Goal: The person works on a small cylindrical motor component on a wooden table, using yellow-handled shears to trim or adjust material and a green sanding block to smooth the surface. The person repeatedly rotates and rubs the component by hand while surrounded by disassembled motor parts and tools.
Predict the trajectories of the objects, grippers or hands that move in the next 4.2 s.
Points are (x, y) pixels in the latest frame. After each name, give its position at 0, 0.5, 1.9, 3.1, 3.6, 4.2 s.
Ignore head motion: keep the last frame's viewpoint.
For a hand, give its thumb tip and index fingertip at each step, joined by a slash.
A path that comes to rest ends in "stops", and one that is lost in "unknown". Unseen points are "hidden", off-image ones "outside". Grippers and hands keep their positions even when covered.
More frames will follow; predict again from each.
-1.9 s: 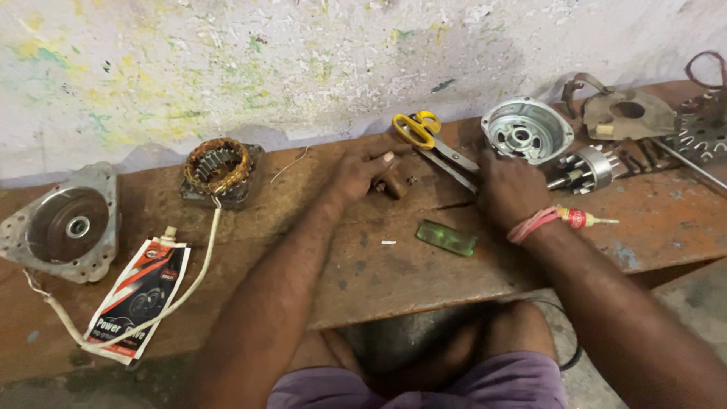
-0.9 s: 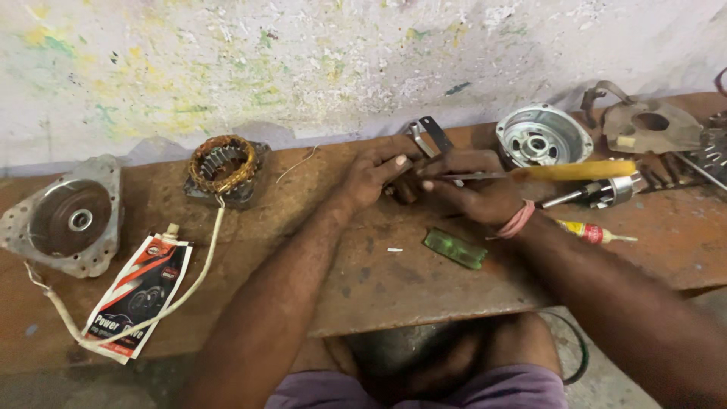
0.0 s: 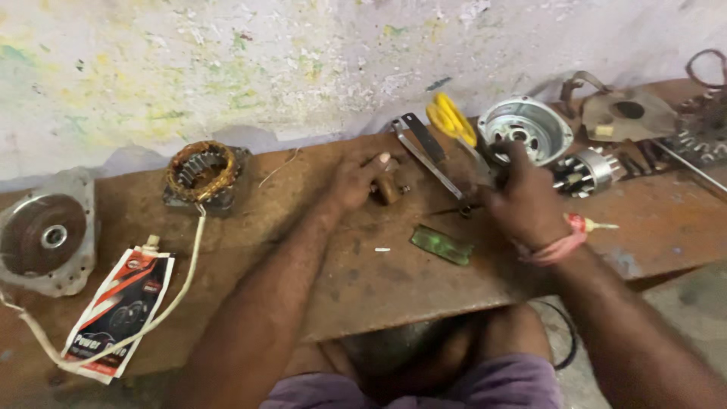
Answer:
yellow-handled shears: (471, 148) hidden (467, 163) stops
right hand: (485, 185)/(501, 155) (430, 146)/(433, 132) (408, 215)/(404, 203) (408, 227)/(391, 205) stops

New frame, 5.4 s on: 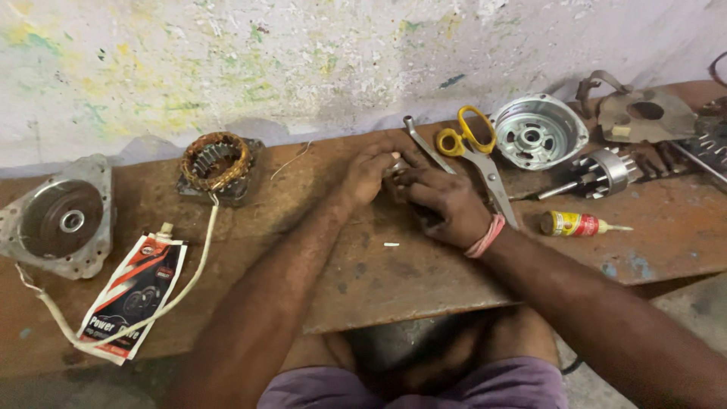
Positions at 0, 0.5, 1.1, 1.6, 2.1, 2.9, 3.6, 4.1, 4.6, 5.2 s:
short black saw blade: hidden hidden hidden (441, 162) (449, 150) (430, 180) hidden hidden hidden hidden
left hand: (396, 157)/(410, 155) (398, 160)/(416, 160) (395, 155)/(407, 151) (397, 156)/(409, 151) (404, 150)/(410, 146) (383, 137)/(391, 131) (398, 155)/(406, 156) (403, 156)/(409, 163) (402, 154)/(409, 162) (402, 153)/(410, 155)
right hand: (427, 221)/(408, 203) (422, 227)/(407, 208) (425, 218)/(407, 200) (446, 167)/(447, 159) (447, 152)/(446, 145) (434, 206)/(434, 179) (414, 216)/(412, 195) (419, 221)/(414, 194) (417, 214)/(408, 191) (417, 209)/(414, 194)

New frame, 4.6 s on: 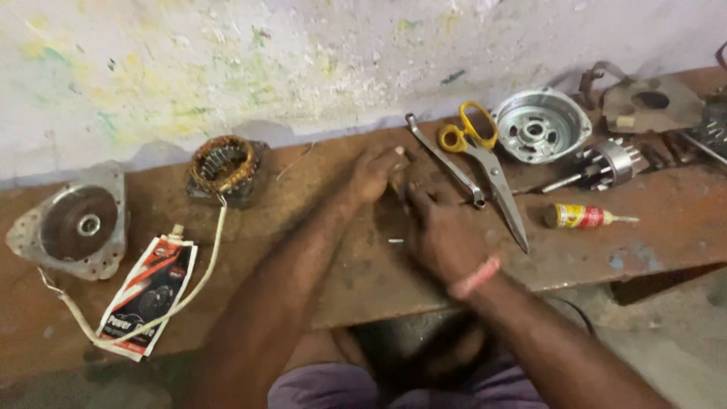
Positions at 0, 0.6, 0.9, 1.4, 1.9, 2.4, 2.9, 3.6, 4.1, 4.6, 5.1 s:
left hand: (397, 153)/(405, 161) (397, 152)/(405, 154) (396, 153)/(407, 159) (401, 155)/(406, 169) (402, 156)/(411, 164) (407, 155)/(407, 160) (401, 166)/(413, 145) (401, 141)/(407, 149) (397, 142)/(404, 156) (401, 146)/(405, 153) (402, 138)/(412, 153)
right hand: (410, 211)/(401, 189) (410, 206)/(407, 191) (414, 210)/(406, 193) (415, 218)/(409, 197) (413, 215)/(402, 190) (407, 199)/(403, 180) (417, 191)/(416, 175) (425, 209)/(423, 190) (417, 202)/(412, 185) (417, 200)/(413, 187) (409, 198)/(405, 184)

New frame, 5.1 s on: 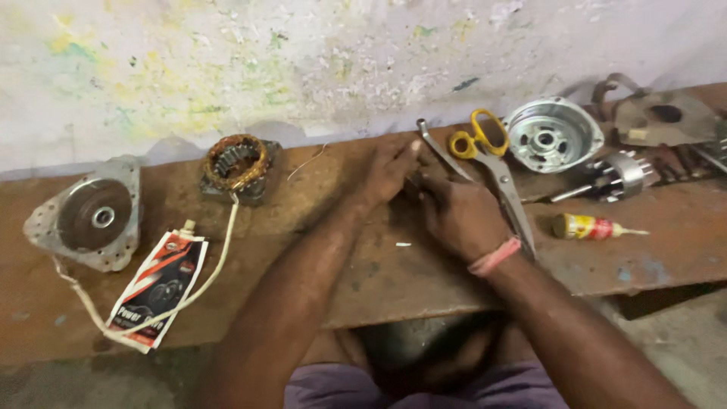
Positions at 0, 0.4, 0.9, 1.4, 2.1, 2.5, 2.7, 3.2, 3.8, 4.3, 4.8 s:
left hand: (420, 142)/(429, 157) (419, 143)/(425, 156) (424, 147)/(428, 162) (420, 144)/(425, 159) (422, 144)/(429, 161) (421, 142)/(426, 159) (421, 145)/(425, 160) (411, 155)/(421, 131) (411, 143)/(421, 147) (417, 143)/(420, 154) (415, 144)/(420, 154)
right hand: (426, 202)/(422, 188) (428, 201)/(425, 187) (429, 197)/(425, 185) (435, 207)/(428, 187) (427, 207)/(422, 193) (428, 209)/(423, 192) (430, 209)/(426, 192) (431, 194)/(427, 178) (442, 201)/(442, 184) (438, 211)/(435, 196) (428, 201)/(433, 190)

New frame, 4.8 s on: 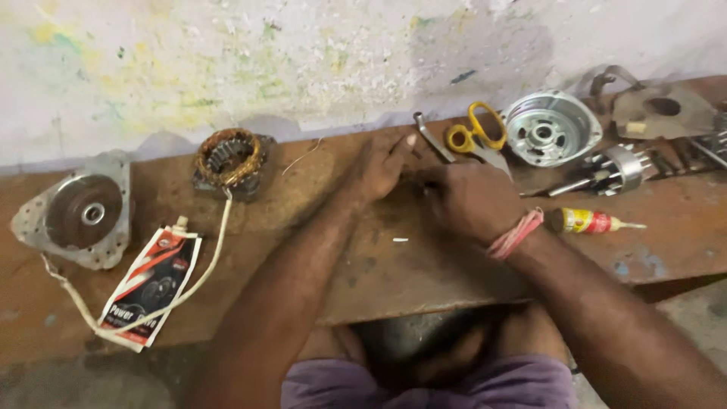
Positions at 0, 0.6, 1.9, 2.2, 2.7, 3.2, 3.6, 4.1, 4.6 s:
left hand: (412, 138)/(417, 148) (414, 141)/(419, 151) (416, 147)/(422, 154) (420, 148)/(422, 157) (415, 146)/(420, 159) (414, 147)/(419, 153) (416, 147)/(416, 158) (418, 147)/(420, 157) (420, 182)/(426, 151)
right hand: (426, 195)/(431, 184) (430, 203)/(425, 191) (432, 200)/(430, 189) (426, 189)/(422, 180) (435, 199)/(433, 189) (436, 203)/(431, 190) (438, 203)/(434, 194) (433, 194)/(426, 183) (442, 190)/(438, 180)

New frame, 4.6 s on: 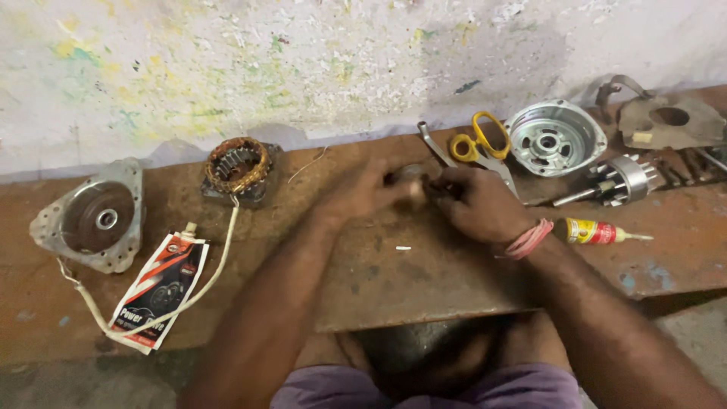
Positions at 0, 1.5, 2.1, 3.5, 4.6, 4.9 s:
short black saw blade: hidden (436, 201) (441, 196) hidden (451, 197) (442, 208)
left hand: (416, 189)/(422, 159) (409, 157)/(422, 151) (409, 156)/(427, 154) (418, 150)/(425, 160) stops
right hand: (437, 198)/(434, 187) (453, 220)/(445, 199) (452, 215)/(444, 181) (418, 208)/(416, 188) (460, 213)/(461, 190) (431, 221)/(434, 197)

